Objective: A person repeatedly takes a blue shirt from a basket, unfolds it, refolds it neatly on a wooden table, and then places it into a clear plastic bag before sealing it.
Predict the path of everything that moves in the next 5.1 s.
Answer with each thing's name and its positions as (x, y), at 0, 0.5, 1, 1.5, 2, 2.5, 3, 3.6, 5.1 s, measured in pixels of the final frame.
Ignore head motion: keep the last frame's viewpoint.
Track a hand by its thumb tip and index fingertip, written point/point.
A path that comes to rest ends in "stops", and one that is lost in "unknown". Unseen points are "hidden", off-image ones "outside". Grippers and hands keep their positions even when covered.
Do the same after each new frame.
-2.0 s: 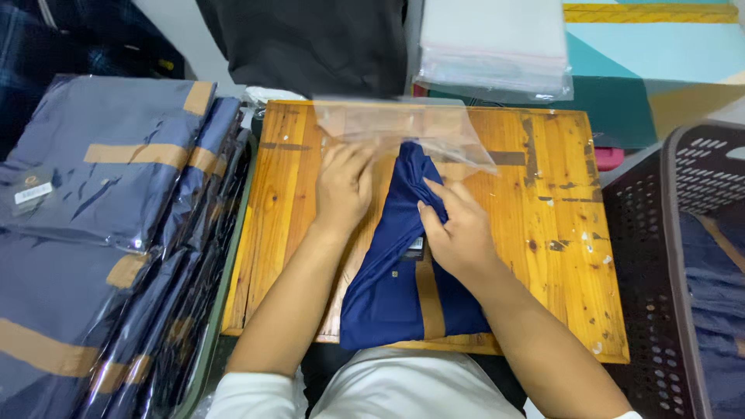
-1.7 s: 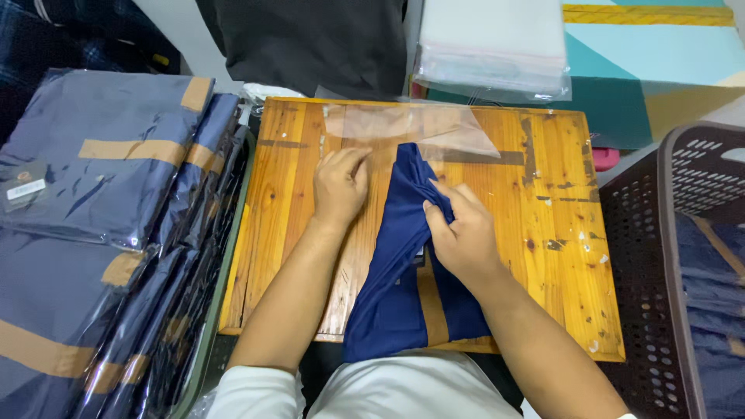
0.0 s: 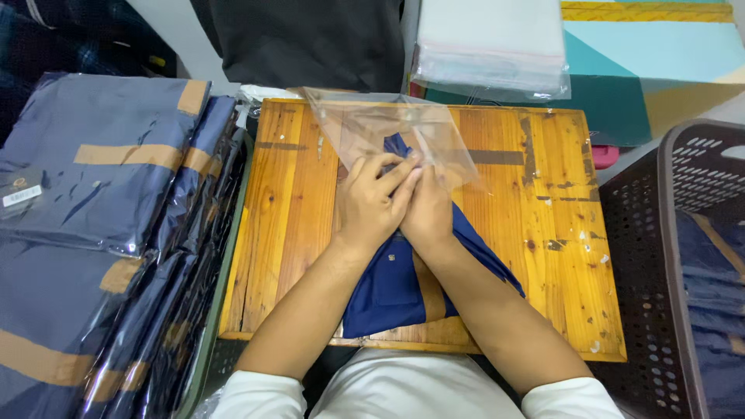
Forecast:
navy blue shirt with tan stripe: (413, 250) (410, 240) (414, 233) (413, 222) (416, 220) (417, 218) (420, 216) (428, 216) (428, 215)
clear plastic bag: (393, 137) (417, 136) (418, 138) (413, 149) (418, 149) (412, 156) (417, 157) (422, 165) (424, 164)
left hand: (418, 174)/(419, 163) (385, 194)/(381, 162) (384, 156)/(386, 151) (407, 188)/(379, 151) (394, 181)/(381, 158) (381, 171)/(382, 153) (379, 173)/(383, 153) (372, 179)/(383, 178) (389, 163)/(375, 157)
right hand: (410, 177)/(415, 173) (418, 170)/(444, 138) (432, 158)/(454, 132) (424, 143)/(439, 132) (435, 185)/(450, 152) (440, 182)/(439, 160) (417, 190)/(423, 166) (375, 190)/(375, 164) (457, 160)/(467, 155)

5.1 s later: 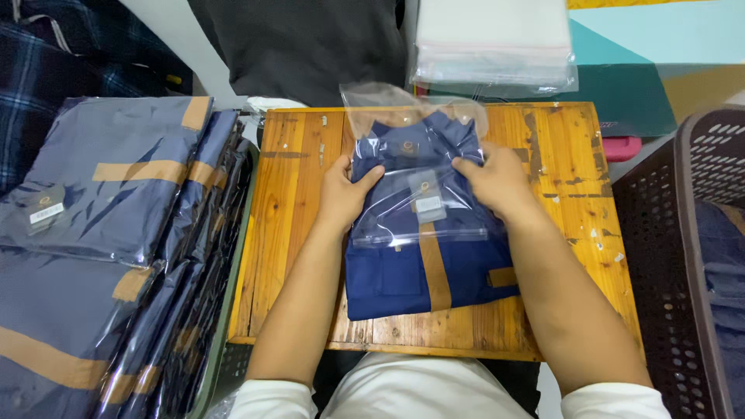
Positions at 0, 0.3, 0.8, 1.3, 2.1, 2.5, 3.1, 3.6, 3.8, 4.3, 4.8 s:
navy blue shirt with tan stripe: (426, 218) (432, 222) (432, 220) (433, 222) (430, 215) (429, 215) (429, 211) (430, 208) (429, 193) (420, 179) (420, 189)
clear plastic bag: (418, 166) (432, 161) (427, 160) (431, 155) (427, 152) (427, 152) (427, 152) (428, 154) (423, 150) (416, 142) (417, 152)
left hand: (384, 167)/(371, 161) (391, 172)/(373, 168) (378, 158)/(378, 166) (379, 240)/(350, 202) (379, 282)/(364, 252) (398, 306)/(406, 261) (366, 259)/(366, 249) (392, 199)/(379, 199) (390, 200)/(385, 202) (349, 168)/(381, 183) (374, 168)/(383, 171)
right hand: (453, 161)/(464, 155) (472, 163)/(483, 155) (470, 150)/(490, 153) (485, 238)/(512, 211) (474, 284)/(496, 258) (408, 328)/(405, 268) (398, 301)/(394, 260) (409, 300)/(401, 264) (420, 280)/(410, 243) (443, 253)/(421, 228) (426, 282)/(416, 244)

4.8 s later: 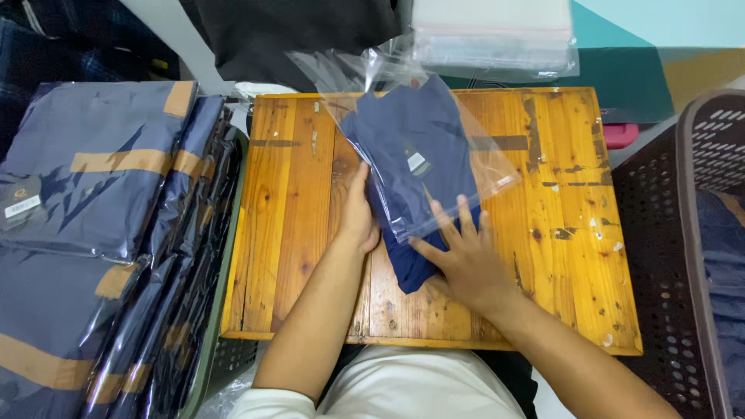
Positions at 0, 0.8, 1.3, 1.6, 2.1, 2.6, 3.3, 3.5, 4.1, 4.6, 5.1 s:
navy blue shirt with tan stripe: (416, 178) (406, 186) (407, 169) (399, 158) (394, 151) (398, 154) (404, 168) (401, 166) stops
clear plastic bag: (413, 140) (412, 139) (404, 151) (401, 142) (394, 140) (404, 139) (405, 165) (404, 163) (400, 160) stops
left hand: (368, 157)/(377, 159) (364, 162)/(406, 158) (357, 178)/(423, 175) (356, 174)/(422, 170) (360, 176)/(426, 178) (380, 175)/(389, 197) (381, 185)/(366, 187) (376, 187)/(366, 190) (358, 181)/(362, 175) (402, 274)/(380, 213) (425, 248)/(404, 224)
right hand: (422, 274)/(412, 235) (426, 256)/(414, 256) (438, 228)/(417, 230) (421, 208)/(401, 205) (410, 231)/(393, 196) (426, 206)/(396, 197) (458, 228)/(458, 195) (461, 223)/(468, 213) (393, 260)/(406, 208) (403, 277)/(389, 221) (372, 203)/(383, 160)

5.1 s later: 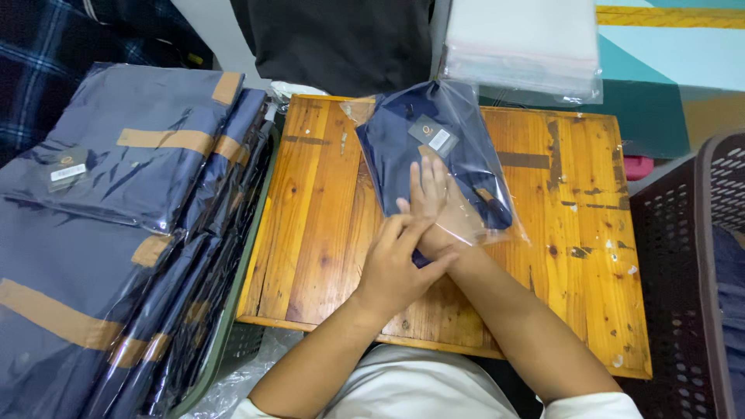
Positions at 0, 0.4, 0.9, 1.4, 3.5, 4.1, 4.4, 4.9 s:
left hand: (453, 247)/(434, 223) (432, 229)/(438, 221) (432, 229)/(437, 227) (429, 232)/(435, 232) (430, 273)/(408, 222) (388, 261)/(390, 242) (387, 265)/(393, 235) (389, 256)/(387, 227)
right hand: (396, 206)/(412, 164) (403, 160)/(420, 135) (367, 165)/(374, 143) (377, 167)/(380, 132) (410, 269)/(403, 211) (406, 272)/(397, 223) (390, 253)/(393, 206) (392, 241)/(387, 193)

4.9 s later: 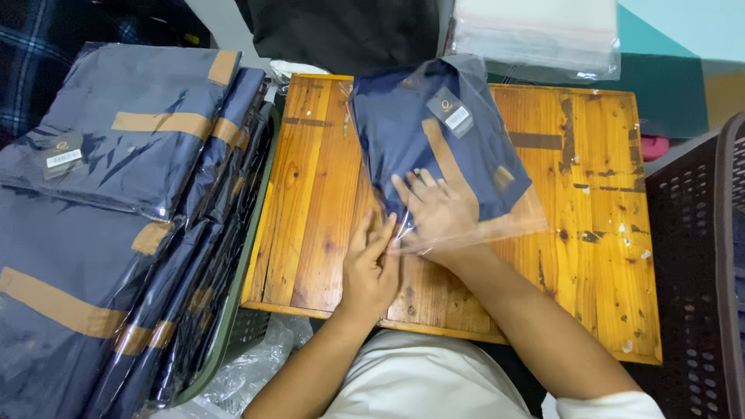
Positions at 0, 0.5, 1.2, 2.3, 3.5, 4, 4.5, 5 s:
clear plastic bag: (442, 154) (432, 150) (431, 155) (430, 154) (425, 147) (430, 152) stops
left hand: (395, 242)/(393, 212) (383, 228)/(386, 212) (362, 209)/(356, 205) (372, 192)/(360, 195) (365, 188)/(368, 189) (373, 182)/(352, 167) (448, 183)/(451, 149) (450, 203)/(433, 149)
right hand: (397, 226)/(392, 176) (390, 220)/(389, 171) (368, 226)/(381, 171) (394, 217)/(409, 170) (437, 170)/(421, 166) (382, 208)/(402, 169) (441, 202)/(471, 165) (446, 207)/(483, 170)

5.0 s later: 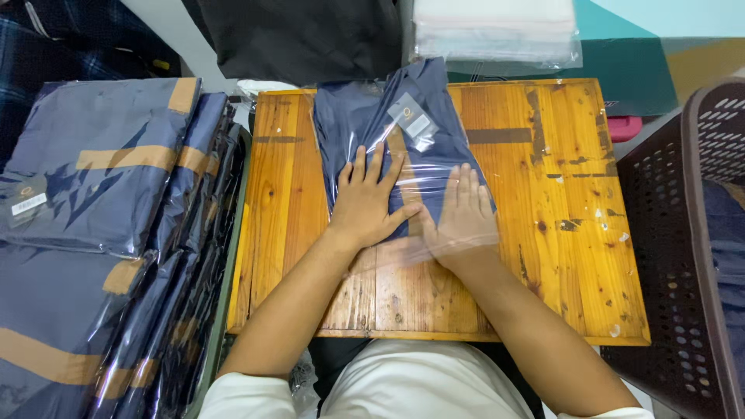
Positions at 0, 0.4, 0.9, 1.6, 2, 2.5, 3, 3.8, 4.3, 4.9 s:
navy blue shirt with tan stripe: (399, 154) (398, 156) (397, 156) (392, 158) (394, 158) (395, 160) (401, 157) (393, 159) (396, 159) (376, 162)
clear plastic bag: (402, 163) (401, 165) (400, 165) (394, 167) (396, 167) (396, 168) (403, 166) (396, 168) (398, 166) (378, 166)
left hand: (422, 207)/(401, 155) (386, 174)/(367, 141) (377, 155)/(356, 124) (387, 164)/(370, 133) (382, 115)/(357, 86) (384, 122)/(360, 102) (322, 121)/(326, 96) (381, 187)/(346, 151) (349, 202)/(320, 172) (330, 162)/(343, 144)
right hand: (422, 210)/(455, 170) (430, 259)/(454, 209) (476, 137)/(466, 114) (410, 153)/(415, 119) (392, 115)/(395, 80) (388, 120)/(393, 97) (450, 102)/(449, 80) (423, 171)/(431, 143) (403, 275)/(398, 202) (412, 217)/(395, 183)

